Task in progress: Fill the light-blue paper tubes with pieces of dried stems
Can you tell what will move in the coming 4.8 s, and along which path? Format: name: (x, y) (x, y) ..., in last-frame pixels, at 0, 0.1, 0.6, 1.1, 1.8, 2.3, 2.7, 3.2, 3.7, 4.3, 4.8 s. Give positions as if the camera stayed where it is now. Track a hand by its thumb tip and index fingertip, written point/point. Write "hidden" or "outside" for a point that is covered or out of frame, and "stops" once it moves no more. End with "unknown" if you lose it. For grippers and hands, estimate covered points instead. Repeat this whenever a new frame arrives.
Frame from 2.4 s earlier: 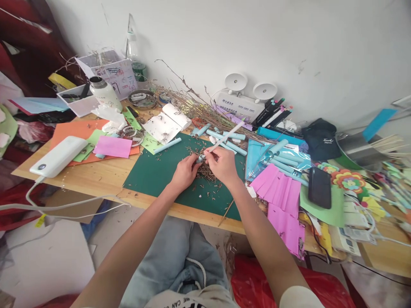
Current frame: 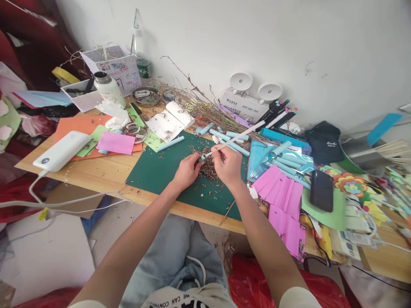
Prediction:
long thin white stick: (235, 138) (228, 138) (245, 136) (239, 143) (226, 139) (222, 136) (246, 135) (229, 158) (231, 166) (229, 171) (233, 169)
right hand: (211, 149)/(208, 153) (211, 150)/(208, 153) (215, 148)/(211, 151) (214, 150)/(210, 152) (210, 151)/(207, 154) (209, 150)/(207, 154) (215, 149)/(212, 152) (209, 156)/(207, 158) (211, 157)/(209, 158) stops

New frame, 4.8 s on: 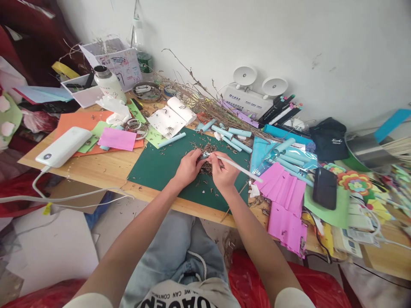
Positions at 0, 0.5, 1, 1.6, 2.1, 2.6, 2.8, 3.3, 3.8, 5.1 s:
light-blue paper tube: (204, 157) (204, 156) (204, 156) (204, 156) (191, 148) (180, 144) (179, 147) (169, 149) (190, 146) (193, 153)
long thin white stick: (236, 166) (237, 138) (250, 141) (244, 136) (264, 170) (203, 184) (203, 178) (191, 172) (229, 172) (220, 185)
left hand: (204, 159)/(200, 162) (204, 159)/(200, 163) (204, 160)/(201, 162) (203, 160)/(200, 162) (194, 149)/(193, 150) (184, 142)/(182, 144) (186, 149)/(182, 149) (173, 149)/(171, 148) (191, 152)/(192, 150) (193, 159)/(196, 149)
right hand: (213, 156)/(209, 155) (210, 146)/(208, 150) (219, 146)/(216, 150) (212, 145)/(210, 149) (240, 161)/(236, 159) (194, 179)/(193, 171) (201, 170)/(196, 167) (189, 165)/(185, 164) (231, 159)/(222, 159) (211, 159)/(208, 155)

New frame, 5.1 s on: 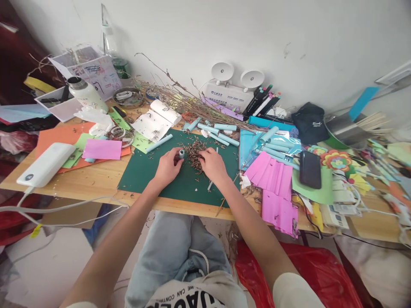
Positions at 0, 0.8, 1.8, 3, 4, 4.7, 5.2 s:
light-blue paper tube: (180, 154) (176, 154) (158, 177) stops
white-handled scissors: hidden hidden hidden hidden (312, 147) (317, 128) (222, 172)
left hand: (182, 160)/(184, 150) (181, 156)/(180, 148) (201, 151)/(206, 150) (199, 149)/(204, 144) (199, 148)/(203, 145) (197, 145)/(202, 141) (196, 154)/(199, 151)
right hand: (200, 158)/(198, 154) (203, 153)/(199, 153) (205, 155)/(202, 154) (301, 162)/(304, 149) (312, 147)/(313, 142) (323, 125)/(321, 125) (225, 166)/(217, 162)

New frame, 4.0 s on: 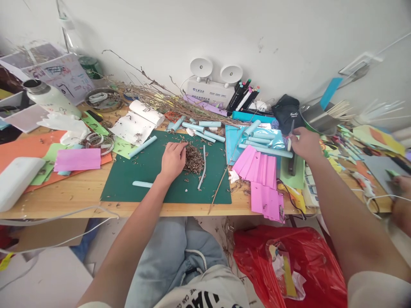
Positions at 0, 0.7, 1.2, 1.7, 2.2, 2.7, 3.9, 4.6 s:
white-handled scissors: (291, 137) (292, 120) (209, 170) (211, 174) (211, 169) (198, 164) stops
left hand: (185, 149)/(189, 144) (182, 145)/(187, 141) (181, 155)/(184, 152) (194, 168)/(197, 164) (186, 156)/(191, 155) (187, 155)/(185, 150) (186, 156)/(186, 155) (187, 157)/(188, 154)
right hand: (290, 137)/(291, 132) (297, 116)/(296, 116) (212, 164)/(203, 161) (205, 177)/(203, 168) (202, 175)/(210, 164) (191, 170)/(197, 162) (196, 170)/(199, 166) (195, 169)/(199, 172)

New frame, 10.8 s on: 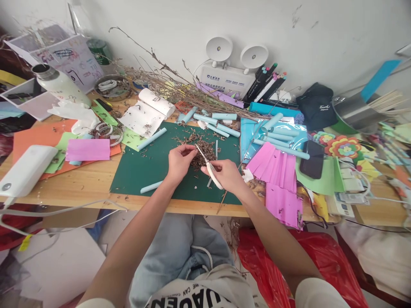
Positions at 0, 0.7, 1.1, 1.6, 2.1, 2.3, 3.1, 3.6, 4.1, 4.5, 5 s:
white-handled scissors: (209, 165) (212, 166) (219, 164) (219, 166) (215, 163) stops
left hand: (198, 150)/(196, 149) (193, 151)/(195, 147) (196, 163)/(192, 138) (195, 157)/(189, 142) (195, 152)/(196, 151) (195, 153)/(197, 152) (194, 155)/(195, 155) stops
right hand: (202, 168)/(209, 176) (204, 168)/(208, 174) (211, 169)/(212, 173) (211, 171)/(213, 174) (206, 165)/(214, 174) (203, 162)/(213, 173) (205, 164)/(217, 174) (204, 165)/(212, 173) (204, 166)/(217, 176) stops

